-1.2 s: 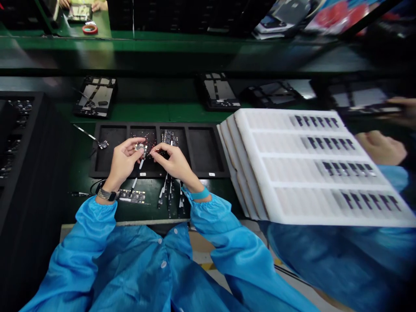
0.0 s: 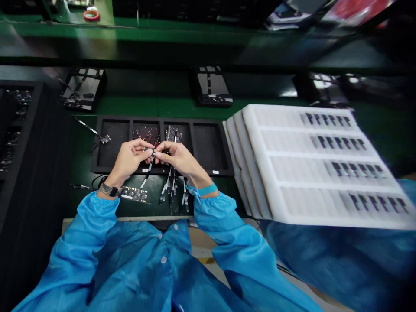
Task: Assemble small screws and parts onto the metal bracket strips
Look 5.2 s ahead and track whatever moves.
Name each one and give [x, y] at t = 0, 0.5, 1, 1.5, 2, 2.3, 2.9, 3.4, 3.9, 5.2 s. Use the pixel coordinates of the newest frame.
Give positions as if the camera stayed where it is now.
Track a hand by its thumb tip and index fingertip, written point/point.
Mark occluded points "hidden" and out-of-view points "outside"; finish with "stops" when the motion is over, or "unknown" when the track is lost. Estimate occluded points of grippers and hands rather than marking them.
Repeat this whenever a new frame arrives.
small circuit board with flex cable: [151, 159] [152, 155] [125, 133] [103, 120] [105, 123] [108, 124] [127, 136] [139, 143] stops
left hand: [157, 152]/[153, 149] [154, 149]/[149, 147] [116, 128]/[114, 124] [93, 125]/[90, 124] [98, 128]/[93, 126] [101, 128]/[94, 127] [126, 138]/[120, 133] [140, 144]/[134, 139] [141, 144]/[133, 139] [144, 146]/[136, 142]
right hand: [152, 154]/[156, 155] [150, 148]/[159, 148] [161, 139]/[172, 146] [150, 144]/[150, 142] [142, 145]/[144, 146] [143, 144]/[142, 146] [138, 146]/[138, 148] [140, 149]/[141, 152] stops

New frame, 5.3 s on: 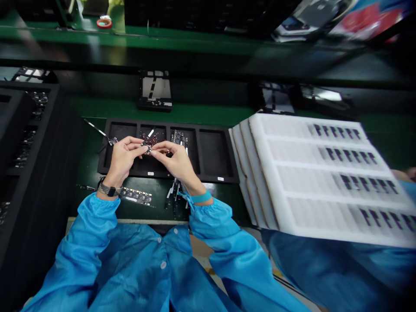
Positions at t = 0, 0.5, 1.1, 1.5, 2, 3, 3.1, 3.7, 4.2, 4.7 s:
small circuit board with flex cable: [148, 147] [144, 123] [139, 97] stops
small circuit board with flex cable: hidden hidden hidden hidden hidden [136, 177] [139, 169] [157, 167] stops
strip of joined circuit boards: [136, 196] [136, 196] [136, 196] [144, 198] [148, 200] [137, 200] stops
left hand: [150, 149]/[143, 145] [146, 89]/[151, 86] [141, 116]/[141, 108] [146, 203]/[148, 195] [148, 199]/[152, 201] [147, 180]/[143, 168] [148, 162]/[144, 154] [168, 158]/[163, 155] stops
right hand: [151, 153]/[152, 152] [191, 139]/[191, 136] [193, 139]/[191, 138] [182, 143]/[183, 143] [176, 146]/[175, 148] [171, 152]/[172, 157] [169, 154]/[171, 159] [162, 163]/[165, 168] [163, 164]/[165, 170] [163, 162]/[165, 166]

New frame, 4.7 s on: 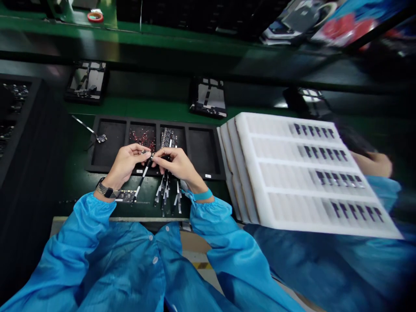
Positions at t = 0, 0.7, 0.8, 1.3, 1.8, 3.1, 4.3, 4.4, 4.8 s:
small circuit board with flex cable: [148, 164] [148, 164] [148, 165] [147, 162] [120, 150] [111, 138] [135, 142] [137, 144] [141, 148]
left hand: [156, 156]/[150, 152] [156, 158]/[149, 155] [157, 159]/[149, 155] [152, 155]/[147, 151] [115, 137]/[112, 135] [103, 131]/[98, 128] [136, 143]/[130, 136] [141, 148]/[134, 141] [146, 151]/[134, 148]
right hand: [150, 159]/[154, 162] [151, 161]/[152, 164] [151, 161]/[153, 164] [150, 155]/[152, 158] [155, 140]/[154, 140] [142, 142]/[139, 140] [145, 152]/[143, 155] stops

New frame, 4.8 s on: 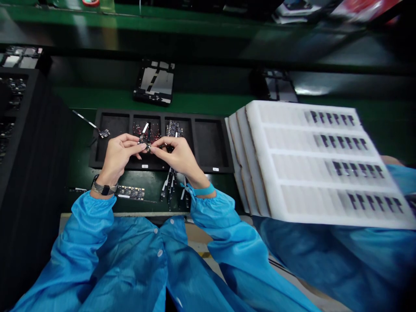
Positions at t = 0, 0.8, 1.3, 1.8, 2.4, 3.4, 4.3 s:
small circuit board with flex cable: [146, 142] [148, 145] [112, 58] [121, 72] [132, 89] stops
small circuit board with flex cable: hidden hidden hidden hidden hidden [138, 188] [130, 162]
left hand: [151, 146]/[139, 142] [154, 150]/[143, 144] [113, 62]/[111, 50] [130, 94]/[134, 94] [142, 200]/[147, 189] [137, 190]/[138, 188] [142, 162]/[140, 151]
right hand: [150, 148]/[150, 152] [149, 151]/[150, 153] [183, 132]/[180, 127] [177, 129]/[179, 128] [174, 135]/[177, 141] [162, 136]/[161, 141] [154, 151]/[150, 153]

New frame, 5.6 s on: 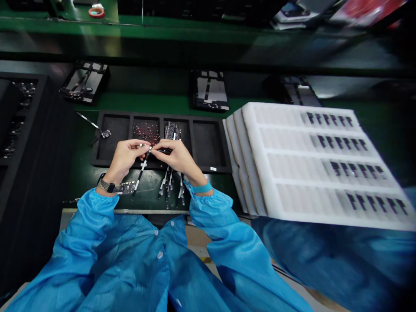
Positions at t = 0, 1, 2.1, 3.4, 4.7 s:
small circuit board with flex cable: [147, 156] [145, 155] [110, 131] [132, 140] [137, 145]
left hand: [152, 147]/[150, 145] [149, 145]/[147, 142] [106, 130]/[103, 121] [135, 138]/[128, 137] [145, 143]/[135, 143]
right hand: [150, 151]/[150, 155] [149, 151]/[149, 149] [148, 130]/[148, 128] [142, 141]/[142, 143] [140, 149]/[143, 152]

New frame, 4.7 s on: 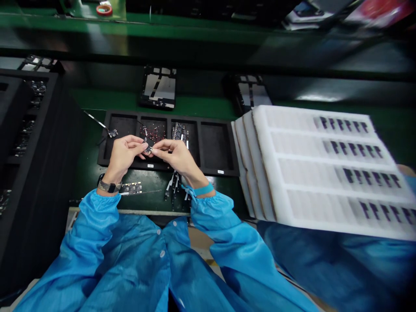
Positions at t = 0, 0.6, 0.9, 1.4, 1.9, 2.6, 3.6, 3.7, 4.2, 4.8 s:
small circuit board with flex cable: [147, 146] [134, 122] [127, 109] [115, 85] stops
small circuit board with flex cable: hidden hidden hidden hidden hidden [137, 188] [150, 155] [151, 154] [149, 158] [149, 162]
left hand: [154, 144]/[143, 144] [138, 87]/[136, 73] [153, 95]/[155, 95] [141, 155]/[142, 151] [136, 189]/[138, 185] [137, 188]/[138, 191] [155, 147]/[151, 143] [156, 147]/[152, 145] [157, 150]/[153, 147] [159, 154]/[152, 150]
right hand: [149, 150]/[151, 153] [172, 132]/[174, 132] [179, 127]/[175, 131] [167, 152]/[165, 157] [153, 208]/[153, 207] [158, 205]/[148, 199] [154, 153]/[153, 155] [153, 153]/[153, 156] [151, 156]/[155, 158] [151, 159]/[153, 159]

